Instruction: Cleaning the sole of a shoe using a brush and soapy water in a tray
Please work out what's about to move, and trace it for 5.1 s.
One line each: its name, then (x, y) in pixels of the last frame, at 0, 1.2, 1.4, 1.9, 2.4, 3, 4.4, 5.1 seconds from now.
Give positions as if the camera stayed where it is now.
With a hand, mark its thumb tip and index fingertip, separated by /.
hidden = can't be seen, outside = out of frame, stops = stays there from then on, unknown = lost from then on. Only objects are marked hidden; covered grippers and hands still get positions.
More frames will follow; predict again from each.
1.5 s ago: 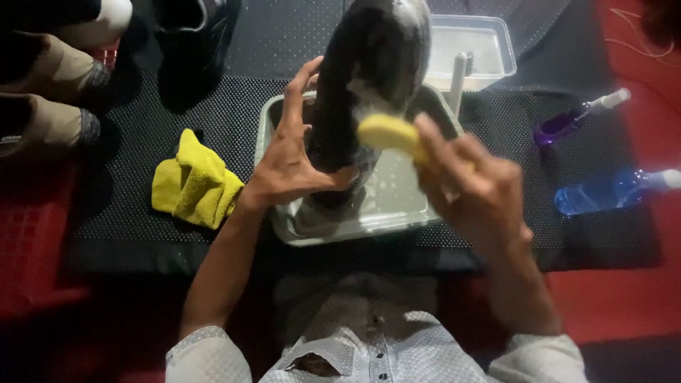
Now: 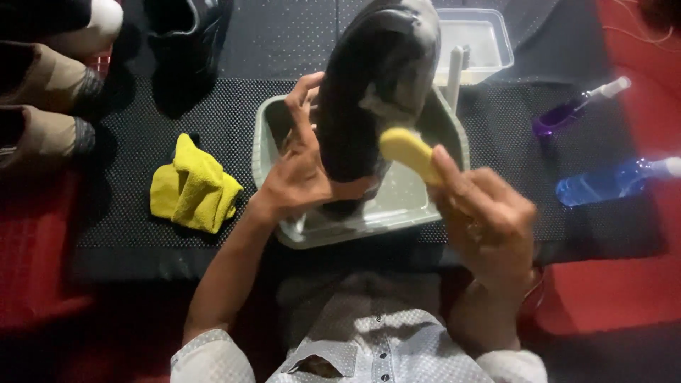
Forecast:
black sneaker: (372, 94) (369, 97) (380, 98) (391, 91) (385, 102) (374, 104) stops
yellow scrub brush: (428, 163) (454, 63) (465, 73) (438, 53) (432, 70) (459, 162) (458, 184) (458, 184)
blue spray bottle: (613, 182) (613, 182) (613, 182) (613, 182) (613, 182) (613, 182) (603, 225) (485, 226)
left hand: (381, 180)/(328, 79) (385, 182)/(317, 82) (383, 187)/(315, 78) (378, 156)/(364, 92) (382, 159)/(344, 90) (354, 146)/(328, 104) (354, 143)/(339, 110) (358, 150)/(342, 112)
right hand: (432, 191)/(441, 157) (466, 88)/(476, 56) (456, 116)/(479, 65) (437, 94)/(439, 51) (434, 106)/(428, 66) (460, 189)/(460, 150) outside/(648, 173) (463, 212)/(449, 187)

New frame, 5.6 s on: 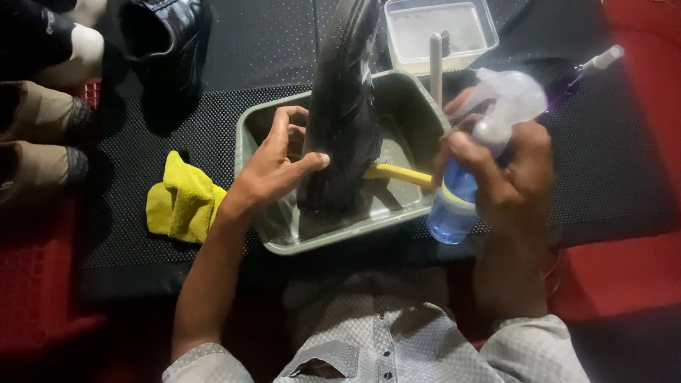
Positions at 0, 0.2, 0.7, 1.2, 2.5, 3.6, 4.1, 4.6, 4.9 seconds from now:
yellow scrub brush: (420, 179) (420, 179) (420, 179) (420, 179) (476, 37) (496, 52) (439, 107) (374, 127) (356, 162)
blue spray bottle: (470, 170) (507, 177) (589, 168) stops
left hand: (327, 156)/(313, 120) (326, 162)/(313, 121) (326, 167)/(315, 122) (329, 166)/(314, 115) (325, 166)/(312, 120) (347, 202)/(314, 116) (348, 199)/(313, 112) (343, 203)/(316, 116) (343, 206)/(314, 117)
right hand: (457, 135)/(442, 126) (508, 144)/(516, 92) (611, 140)/(655, 117) (564, 171)/(576, 163) (477, 53)/(482, 41) (518, 75)/(502, 59) (460, 132)/(455, 93) (388, 140)/(388, 111) (392, 158)/(366, 139)

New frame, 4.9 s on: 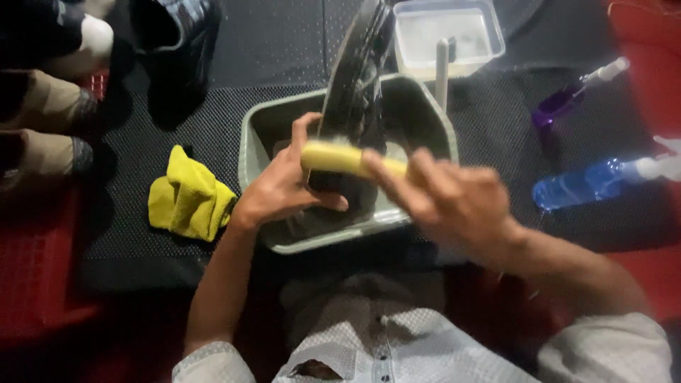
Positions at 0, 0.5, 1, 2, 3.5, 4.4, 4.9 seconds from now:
black sneaker: (352, 103) (354, 110) (356, 107) (350, 113) (346, 108) (320, 110) (321, 110)
yellow scrub brush: (367, 164) (376, 163) (365, 186) (370, 163) (385, 142) (383, 125) (370, 138)
left hand: (350, 207)/(325, 117) (346, 207)/(328, 120) (316, 157)/(318, 66) (331, 117)/(326, 53) (328, 113)/(322, 56) (294, 95)/(297, 36) (289, 92)/(299, 34)
right hand: (401, 162)/(377, 141) (400, 165)/(382, 143) (389, 211)/(364, 178) (395, 191)/(377, 160) (402, 171)/(393, 147) (404, 135)/(395, 128) (394, 133)/(389, 116)

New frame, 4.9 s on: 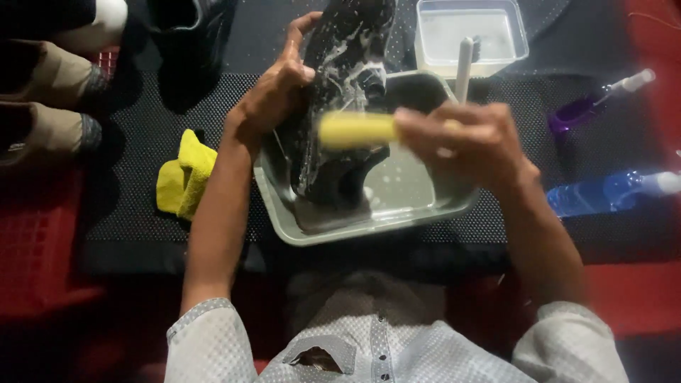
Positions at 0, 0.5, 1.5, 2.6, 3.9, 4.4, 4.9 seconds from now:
black sneaker: (340, 98) (341, 98) (335, 97) (340, 94) (321, 102) (322, 99) (316, 96)
yellow scrub brush: (389, 130) (404, 72) (395, 45) (381, 75) (401, 117) (404, 137) (371, 163)
left hand: (310, 76)/(323, 15) (304, 71)/(324, 21) (303, 61)/(318, 11) (306, 61)/(316, 4) (299, 74)/(283, 65) (291, 76)/(277, 70) (299, 82)/(283, 62)
right hand: (414, 126)/(412, 108) (420, 99)/(424, 77) (413, 78)/(420, 50) (404, 94)/(407, 70) (422, 134)/(415, 113) (424, 142)/(420, 121) (396, 171)/(389, 152)

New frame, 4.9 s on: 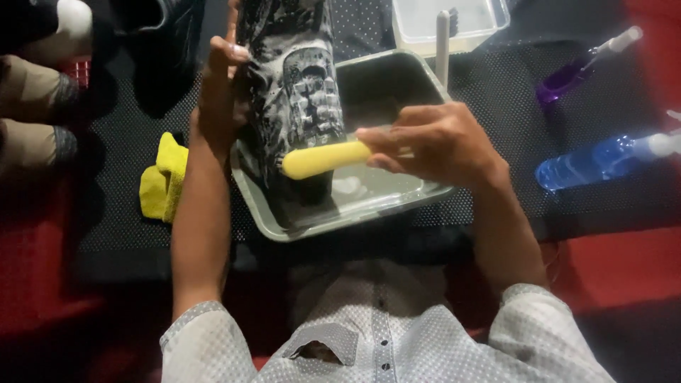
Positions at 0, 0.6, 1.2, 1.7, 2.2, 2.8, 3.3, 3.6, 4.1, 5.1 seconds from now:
black sneaker: (289, 90) (292, 93) (312, 91) (312, 87) (312, 88) (310, 86) (310, 87) (313, 90) (308, 80) (311, 92)
yellow scrub brush: (349, 154) (361, 126) (371, 134) (372, 162) (383, 151) (366, 147) (353, 133) (357, 163) (353, 99) (333, 75)
left hand: (271, 78)/(249, 57) (249, 67)/(241, 23) (288, 65)/outside (288, 66)/outside (287, 68)/outside (289, 72)/(267, 1) (289, 65)/(269, 0) (289, 65)/(271, 4) (282, 61)/(270, 3) (267, 50)/(269, 6)
right hand: (376, 160)/(365, 141) (388, 142)/(380, 122) (394, 146)/(389, 128) (394, 156)/(390, 142) (405, 145)/(405, 130) (395, 140)/(392, 121) (382, 150)/(369, 114) (387, 181)/(367, 139) (376, 131)/(377, 99) (350, 112)/(357, 70)

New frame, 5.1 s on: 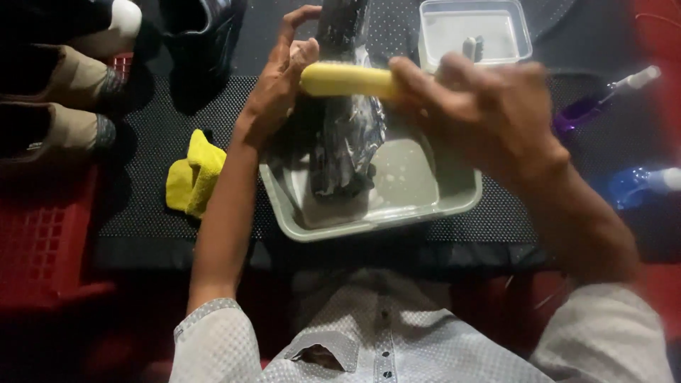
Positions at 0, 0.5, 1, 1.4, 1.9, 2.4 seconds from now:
yellow scrub brush: (372, 83) (354, 193) (367, 191) (360, 90) (357, 155) (356, 117)
left hand: (313, 55)/(316, 16) (320, 57)/(318, 12) (321, 56)/(312, 14) (317, 57)/(308, 12) (318, 56)/(307, 10) (317, 54)/(303, 8)
right hand: (385, 119)/(396, 80) (391, 190)/(364, 162) (389, 192)/(378, 169) (383, 134)/(378, 94) (387, 154)/(361, 117) (382, 146)/(366, 107)

